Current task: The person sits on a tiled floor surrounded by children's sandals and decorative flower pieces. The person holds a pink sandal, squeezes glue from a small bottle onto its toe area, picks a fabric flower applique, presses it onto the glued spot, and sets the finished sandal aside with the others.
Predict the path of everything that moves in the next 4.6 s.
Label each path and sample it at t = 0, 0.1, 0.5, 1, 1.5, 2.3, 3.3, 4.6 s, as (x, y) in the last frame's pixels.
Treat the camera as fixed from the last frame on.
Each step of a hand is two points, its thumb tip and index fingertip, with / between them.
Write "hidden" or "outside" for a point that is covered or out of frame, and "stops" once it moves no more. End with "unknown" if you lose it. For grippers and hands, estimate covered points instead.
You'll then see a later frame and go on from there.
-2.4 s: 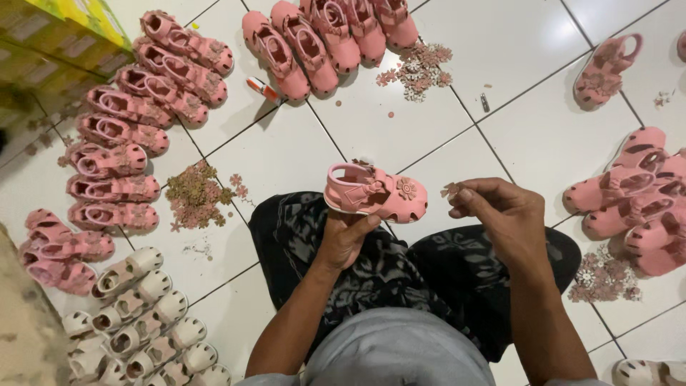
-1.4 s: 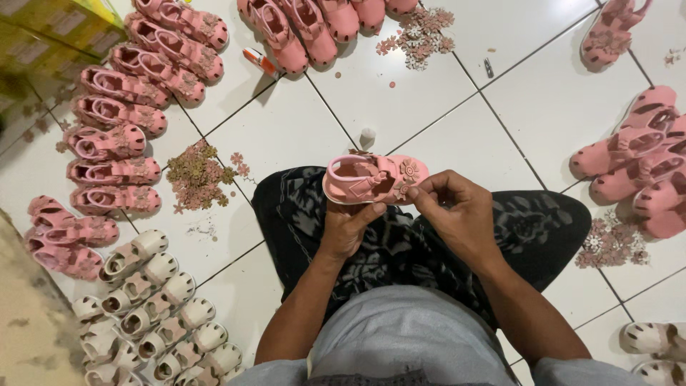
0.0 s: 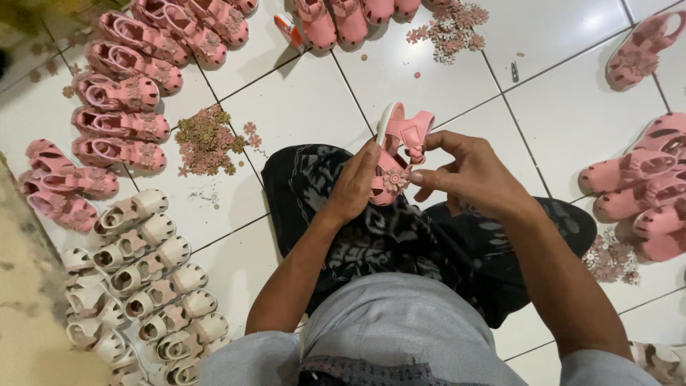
pink child's sandal: (399, 155) (400, 155) (402, 157) (410, 162) (401, 153) (403, 160) (357, 138) (383, 149)
small brownish-pink flower applique: hidden hidden hidden hidden (378, 172) (380, 176) (340, 162) (364, 179)
small white glue bottle: (385, 125) (385, 125) (385, 125) (385, 125) (385, 125) (385, 125) (439, 146) (469, 209)
left hand: (372, 146)/(395, 144) (373, 145)/(395, 146) (381, 147)/(402, 151) (390, 150)/(411, 149) (372, 141)/(408, 149) (377, 150)/(404, 158) (330, 132)/(362, 126) (353, 146)/(388, 136)
right hand: (413, 175)/(416, 155) (404, 164)/(406, 143) (390, 186)/(402, 198) (398, 188)/(408, 201) (407, 186)/(410, 163) (408, 187)/(416, 179) (433, 142)/(435, 134) (461, 211)/(471, 195)

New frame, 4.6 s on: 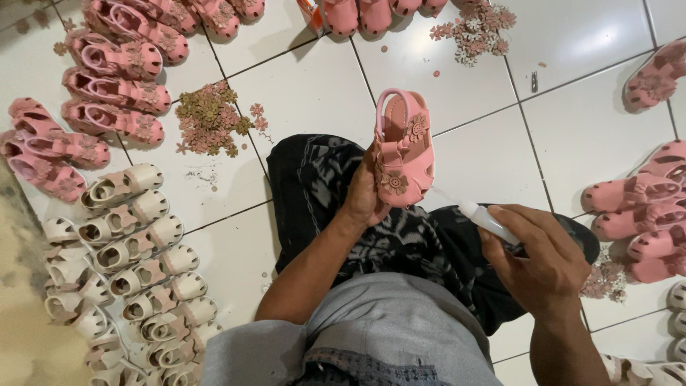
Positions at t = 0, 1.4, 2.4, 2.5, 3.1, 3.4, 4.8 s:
pink child's sandal: (404, 149) (404, 150) (406, 150) (406, 151) (402, 152) (402, 152) (450, 156)
small white glue bottle: (488, 221) (489, 222) (488, 222) (484, 222) (480, 222) (480, 225) (431, 126)
left hand: (374, 143)/(410, 137) (376, 144)/(409, 137) (379, 146)/(404, 133) (380, 146)/(405, 134) (373, 145)/(403, 138) (373, 145)/(402, 138) (440, 147)/(455, 150)
right hand: (486, 224)/(501, 209) (489, 224)/(501, 208) (488, 223)/(501, 207) (489, 224)/(501, 208) (484, 223)/(498, 207) (484, 224)/(497, 208) (615, 229)/(626, 225)

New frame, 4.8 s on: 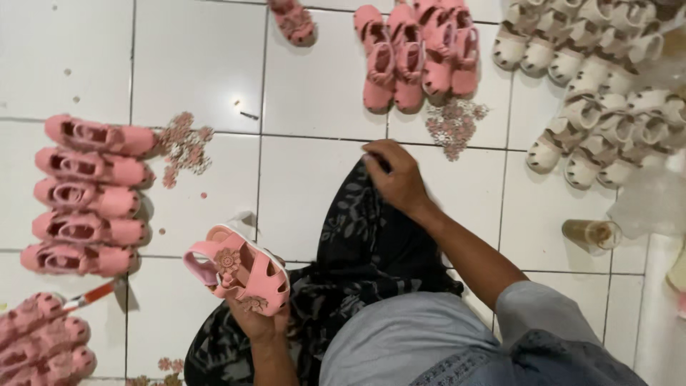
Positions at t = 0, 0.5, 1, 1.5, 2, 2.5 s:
pink child's sandal: (240, 271) (369, 207) (378, 195) (365, 193) (330, 214) (308, 231)
small pink and white flower applique: hidden hidden (511, 104) (459, 127) (383, 202) (337, 244)
left hand: (222, 285)/(239, 261) (354, 207)/(372, 199) (357, 193)/(380, 186) (351, 192)/(369, 182) (303, 219)/(328, 201) (280, 237)/(306, 217)
right hand: (366, 160)/(367, 150) (497, 106)/(513, 88) (512, 93)/(509, 88) (466, 125)/(461, 122) (393, 196)/(385, 191) (345, 237)/(343, 239)

